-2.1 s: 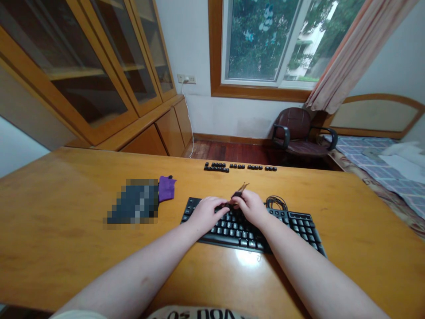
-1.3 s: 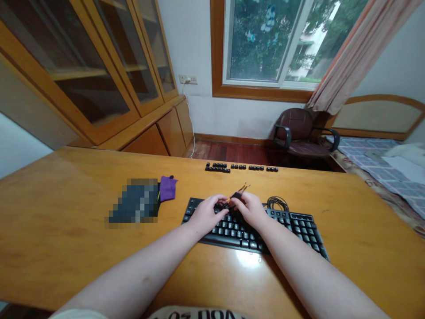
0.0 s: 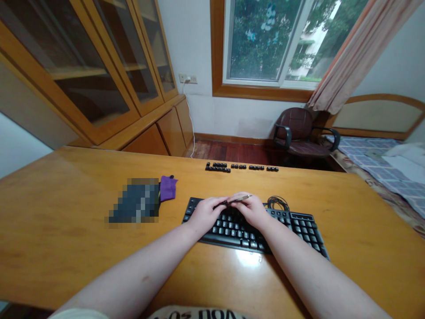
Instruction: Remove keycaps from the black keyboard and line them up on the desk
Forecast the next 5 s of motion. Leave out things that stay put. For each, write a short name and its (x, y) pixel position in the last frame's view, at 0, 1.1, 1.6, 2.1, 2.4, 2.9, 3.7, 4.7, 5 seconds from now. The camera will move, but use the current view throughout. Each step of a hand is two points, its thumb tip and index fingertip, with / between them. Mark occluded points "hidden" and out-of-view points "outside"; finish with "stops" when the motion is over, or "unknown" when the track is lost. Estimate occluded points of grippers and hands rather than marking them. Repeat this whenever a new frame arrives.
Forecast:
wire keycap puller: (237, 199) (261, 183) (260, 182) (260, 182) (260, 183) (256, 184) (236, 200) (247, 193) (246, 192)
black keycap: (224, 203) (231, 184) (234, 172) stops
left hand: (225, 206)/(230, 200) (230, 187)/(233, 185) (235, 174)/(236, 172) (232, 171)/(233, 170) (231, 171)/(233, 169) (230, 178)/(233, 173) (235, 220)/(233, 210) (235, 220)/(230, 205) (234, 213)/(232, 198)
right hand: (233, 203)/(227, 204) (259, 183)/(255, 185) (258, 182)/(254, 185) (257, 183)/(253, 184) (257, 183)/(253, 184) (252, 184)/(249, 187) (234, 204)/(236, 210) (241, 197)/(238, 203) (241, 194)/(237, 200)

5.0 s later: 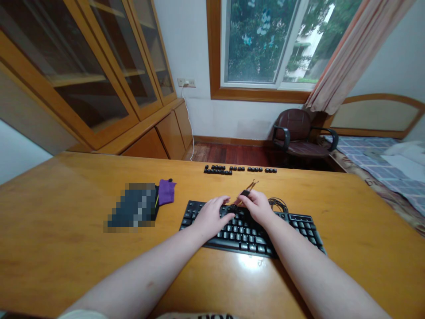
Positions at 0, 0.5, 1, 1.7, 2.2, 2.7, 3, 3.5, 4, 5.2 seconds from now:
wire keycap puller: (244, 194) (241, 197) (241, 200) (243, 197) (258, 188) (267, 184) (266, 184) (266, 184) (265, 184) (241, 195)
black keycap: (232, 207) (228, 206) (227, 206) (227, 204) (226, 203) (239, 180) (237, 172) stops
left hand: (233, 215)/(231, 200) (229, 210)/(229, 200) (229, 211)/(229, 200) (231, 211)/(231, 204) (227, 205)/(228, 199) (240, 182)/(240, 180) (237, 176)/(238, 174) (236, 174)/(236, 172) (235, 174)/(236, 172) (236, 228)/(234, 206)
right hand: (239, 197)/(236, 203) (235, 200)/(233, 204) (234, 205)/(230, 205) (236, 202)/(231, 206) (251, 188)/(246, 192) (262, 183)/(257, 184) (261, 184)/(256, 185) (261, 183)/(256, 185) (260, 183)/(256, 185) (240, 199)/(239, 200)

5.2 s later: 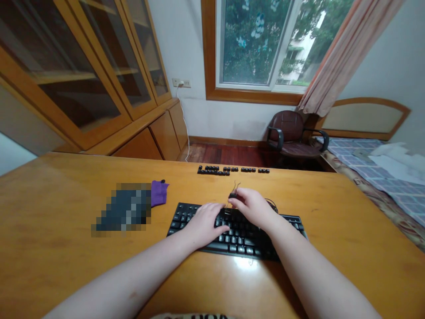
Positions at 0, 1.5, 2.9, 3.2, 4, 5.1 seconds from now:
wire keycap puller: (233, 196) (227, 210) (230, 206) (230, 206) (237, 196) (235, 194)
left hand: (228, 228)/(227, 207) (229, 225)/(227, 218) (230, 225)/(228, 212) (231, 225)/(228, 213) (231, 223)/(230, 207) (228, 215)/(232, 208)
right hand: (231, 200)/(231, 201) (226, 214)/(226, 216) (228, 209)/(233, 214) (228, 208)/(233, 214) (234, 198)/(235, 204) (232, 196)/(233, 201)

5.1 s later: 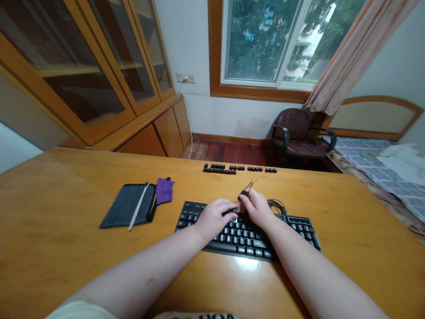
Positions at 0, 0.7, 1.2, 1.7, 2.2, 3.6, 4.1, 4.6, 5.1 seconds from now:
wire keycap puller: (244, 194) (266, 184) (270, 184) (269, 184) (268, 185) stops
black keycap: (234, 210) (233, 187) (242, 170) (240, 170) (244, 172) stops
left hand: (236, 215)/(240, 208) (230, 189)/(234, 186) (240, 175)/(240, 172) (239, 175)/(239, 171) (220, 163)/(221, 162) (223, 172)/(223, 169) stops
right hand: (240, 196)/(241, 201) (265, 183)/(263, 187) (270, 181)/(267, 186) (267, 182)/(265, 187) (266, 183)/(264, 187) stops

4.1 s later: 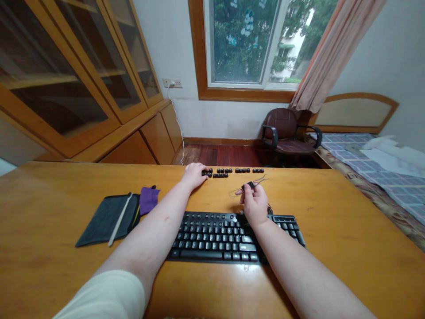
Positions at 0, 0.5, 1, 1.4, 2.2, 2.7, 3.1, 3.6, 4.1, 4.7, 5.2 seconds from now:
left hand: (208, 177)/(208, 171) (208, 177)/(208, 173) (208, 176)/(210, 172) (207, 170)/(209, 166) (208, 177)/(210, 170) (213, 177)/(213, 172) (214, 177)/(215, 174) (216, 177)/(216, 175) (222, 181)/(225, 171) (223, 185)/(227, 174) (225, 185)/(228, 173)

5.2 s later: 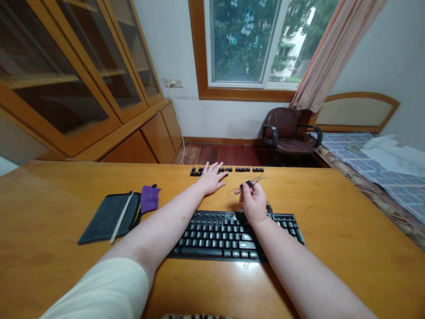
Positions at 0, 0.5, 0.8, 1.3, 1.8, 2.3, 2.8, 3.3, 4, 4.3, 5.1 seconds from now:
wire keycap puller: (247, 185) (247, 185) (247, 185) (239, 186) (235, 200) (223, 209) (220, 215) (229, 200) (227, 200) (226, 206) (231, 196)
black keycap: hidden hidden hidden hidden hidden hidden hidden (221, 215) (214, 212) (213, 212) (213, 205)
left hand: (225, 184)/(228, 172) (225, 184)/(228, 172) (224, 183)/(227, 172) (220, 182)/(221, 176) (223, 239)/(222, 211) (224, 231)/(221, 221) (224, 227)/(222, 221) (222, 218)/(221, 219) (218, 215)/(219, 208) (217, 215)/(219, 209) (216, 210)/(214, 202)
right hand: (245, 183)/(245, 188) (245, 184)/(244, 188) (245, 184)/(245, 188) (237, 186)/(237, 190) (232, 204)/(230, 202) (223, 211)/(221, 213) (219, 223)/(221, 225) (225, 206)/(224, 211) (221, 206)/(220, 207) (219, 211)/(216, 214) (226, 200)/(223, 204)

